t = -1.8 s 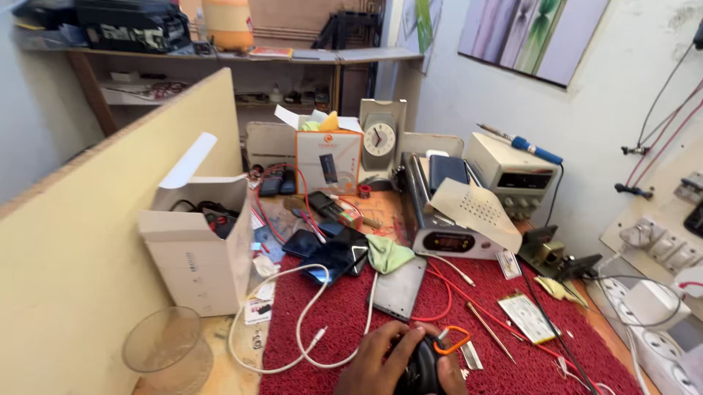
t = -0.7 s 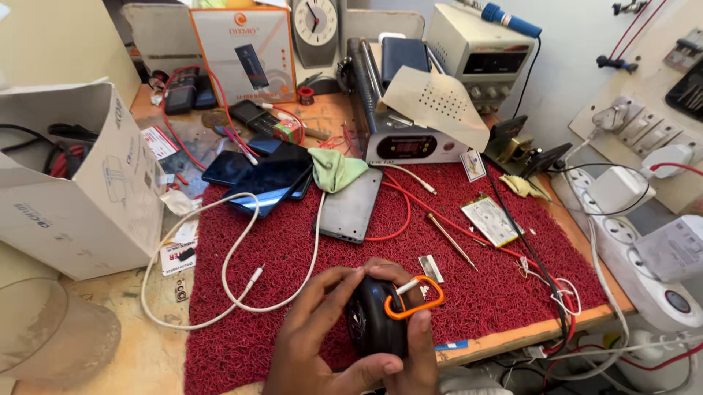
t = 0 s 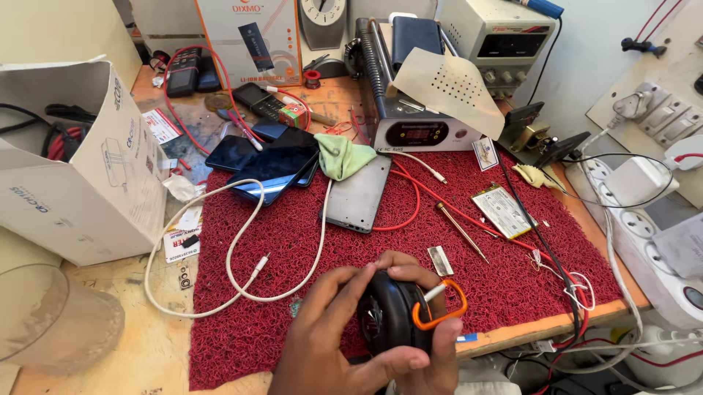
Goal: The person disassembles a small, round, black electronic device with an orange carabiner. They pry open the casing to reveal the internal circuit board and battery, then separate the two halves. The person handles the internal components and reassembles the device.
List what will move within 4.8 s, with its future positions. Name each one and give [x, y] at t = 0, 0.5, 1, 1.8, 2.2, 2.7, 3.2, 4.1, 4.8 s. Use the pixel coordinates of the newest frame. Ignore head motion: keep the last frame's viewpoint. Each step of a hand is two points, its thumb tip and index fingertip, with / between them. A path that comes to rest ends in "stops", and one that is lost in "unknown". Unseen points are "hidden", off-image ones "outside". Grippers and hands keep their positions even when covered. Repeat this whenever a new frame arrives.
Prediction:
round black speaker body with circuit board and orange carabiner: [402, 316] [411, 316] [407, 305] [378, 308] [358, 308] [331, 285] [355, 280] [417, 283] [426, 289]
round black speaker cover with battery: [375, 317] [383, 316] [377, 306] hidden hidden hidden [323, 283] [344, 296] [337, 303]
left hand: [420, 372]/[367, 270] [431, 374]/[383, 264] [421, 363]/[380, 260] [378, 316]/[373, 260] [313, 277]/[360, 265] [279, 265]/[331, 255] [304, 283]/[333, 238] [301, 274]/[353, 258] [289, 277]/[349, 258]
right hand: [467, 319]/[396, 273] [471, 311]/[401, 271] [464, 297]/[401, 260] [416, 280]/[384, 257] [392, 275]/[378, 259] [370, 307]/[373, 266] [354, 323]/[370, 262] [478, 263]/[387, 271] [483, 271]/[408, 241]

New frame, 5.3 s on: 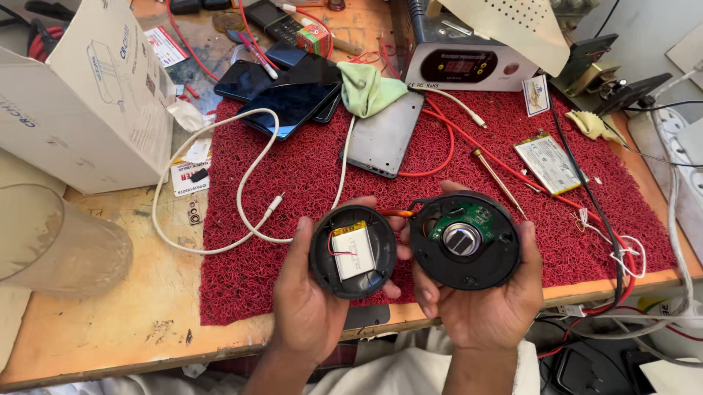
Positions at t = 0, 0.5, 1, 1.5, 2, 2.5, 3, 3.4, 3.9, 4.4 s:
round black speaker body with circuit board and orange carabiner: [464, 240] [465, 240] [463, 240] [464, 241] [465, 241] [475, 240] [478, 243] [491, 254] [473, 247] [478, 240]
round black speaker cover with battery: [353, 251] [351, 253] [352, 254] [351, 255] [352, 255] [356, 258] [359, 258] [352, 235] stops
left hand: [297, 218]/[371, 201] [288, 219]/[372, 205] [292, 217]/[372, 205] [294, 218]/[373, 207] [297, 218]/[373, 207] [302, 219]/[379, 209] [307, 220]/[381, 210] [377, 205]/[386, 201] [454, 266]/[479, 199] [453, 254]/[473, 200]
right hand: [540, 225]/[444, 187] [540, 224]/[445, 187] [537, 224]/[443, 187] [537, 224]/[444, 187] [538, 224]/[443, 187] [542, 220]/[448, 188] [583, 235]/[456, 194] [570, 265]/[473, 204] [524, 255]/[495, 201] [507, 266]/[494, 219]

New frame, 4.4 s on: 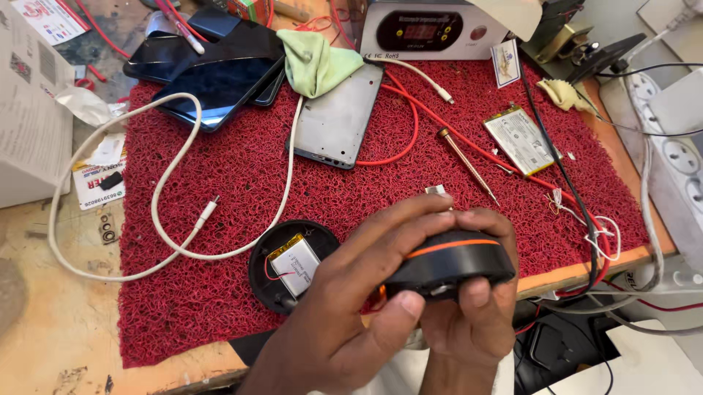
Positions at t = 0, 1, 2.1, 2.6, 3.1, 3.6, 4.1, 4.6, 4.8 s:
round black speaker body with circuit board and orange carabiner: [448, 263] [439, 268] [434, 253] [432, 253] [431, 251] [434, 254] [433, 254] [428, 261] [429, 263]
left hand: [415, 300]/[440, 219] [403, 273]/[425, 215] [391, 248]/[416, 202] [389, 248]/[413, 203] [389, 246]/[413, 204] [387, 252]/[416, 205] [383, 249]/[418, 204] [384, 266]/[424, 208] [382, 264]/[424, 209]
right hand: [483, 289]/[466, 225] [449, 262]/[452, 222] [438, 263]/[453, 194] [432, 259]/[451, 194] [435, 259]/[449, 193] [442, 261]/[449, 200] [445, 272]/[452, 201] [434, 297]/[458, 216] [433, 302]/[474, 210]

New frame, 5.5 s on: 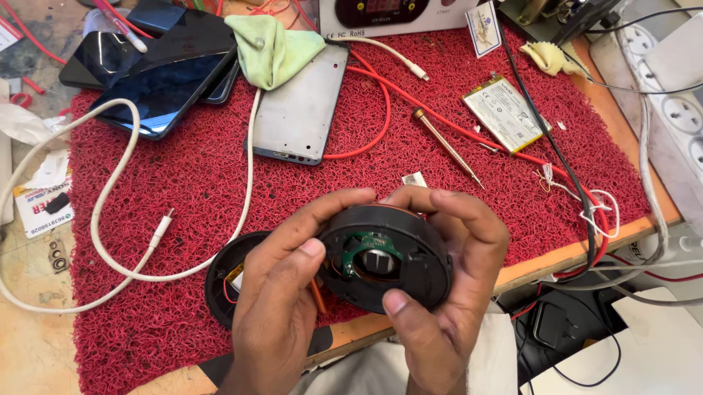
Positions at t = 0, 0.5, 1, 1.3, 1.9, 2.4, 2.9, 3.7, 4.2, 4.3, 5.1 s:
round black speaker body with circuit board and orange carabiner: [383, 259] [386, 261] [397, 253] [402, 250] [388, 248] [387, 253] [398, 249] [388, 246] [406, 236] stops
left hand: [311, 251]/[363, 197] [309, 248]/[360, 199] [334, 250]/[372, 196] [337, 242]/[369, 190] [321, 235]/[348, 181] [318, 237]/[354, 187] [333, 235]/[369, 191] [325, 219]/[345, 186] [334, 252]/[333, 226] [335, 256]/[329, 226] [398, 315]/[382, 266]
right hand: [381, 289]/[447, 196] [382, 281]/[434, 214] [395, 263]/[441, 197] [402, 263]/[449, 186] [390, 286]/[435, 191] [383, 298]/[431, 197] [404, 269]/[436, 195] [390, 283]/[428, 187] [399, 285]/[450, 178] [395, 283]/[450, 178] [581, 315]/[444, 186]

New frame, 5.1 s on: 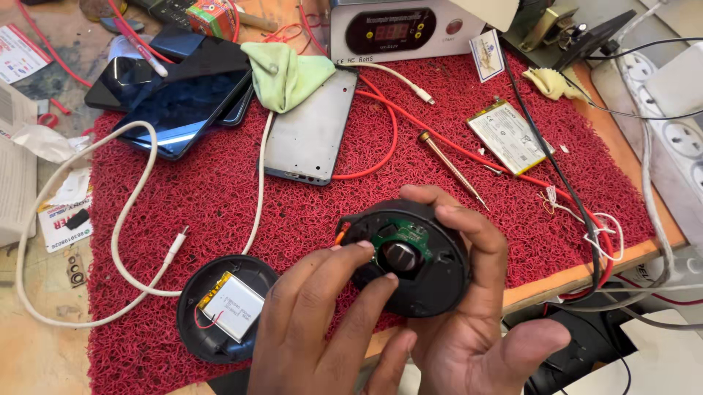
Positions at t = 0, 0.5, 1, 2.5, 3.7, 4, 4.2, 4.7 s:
round black speaker body with circuit board and orange carabiner: [409, 258] [399, 251] [394, 257] [377, 266] [379, 269] [377, 269] [375, 267] [363, 288]
left hand: [403, 334]/[388, 287] [399, 311]/[392, 296] [397, 317]/[388, 305] [397, 343]/[363, 289] [393, 344]/[359, 304] [393, 342]/[368, 294] [387, 344]/[360, 296] [353, 366]/[335, 317]
right hand: [573, 338]/[447, 212] [488, 294]/[431, 207] [453, 288]/[416, 200] [415, 301]/[376, 213] [400, 279]/[376, 231] [384, 285]/[370, 235] [382, 267]/[374, 228] [392, 283]/[340, 250]

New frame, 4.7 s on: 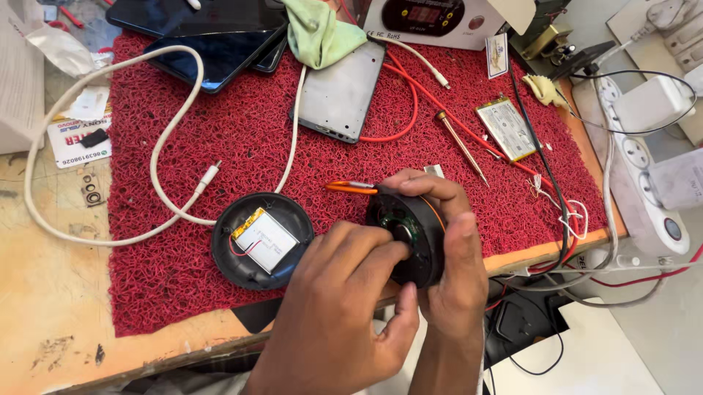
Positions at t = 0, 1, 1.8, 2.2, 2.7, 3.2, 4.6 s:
round black speaker body with circuit board and orange carabiner: [406, 236] [424, 234] [415, 225] stops
round black speaker cover with battery: [263, 240] [278, 243] [267, 248] [271, 241] [275, 244] [287, 243] [287, 245]
thin copper-colored screwdriver: [464, 148] [464, 148] [464, 148] [464, 148] [481, 136] [376, 196] [356, 235]
left hand: [410, 294]/[402, 250] [272, 311]/[212, 221] [274, 306]/[198, 210] [284, 303]/[213, 209] [277, 307]/[198, 217] [279, 309]/[199, 217] [280, 313]/[202, 217]
right hand: [474, 216]/[405, 194] [482, 215]/[453, 191] [526, 192]/[527, 175] [570, 196]/[579, 176] [473, 150]/[495, 88] [332, 231]/[347, 175] [341, 238]/[390, 254]

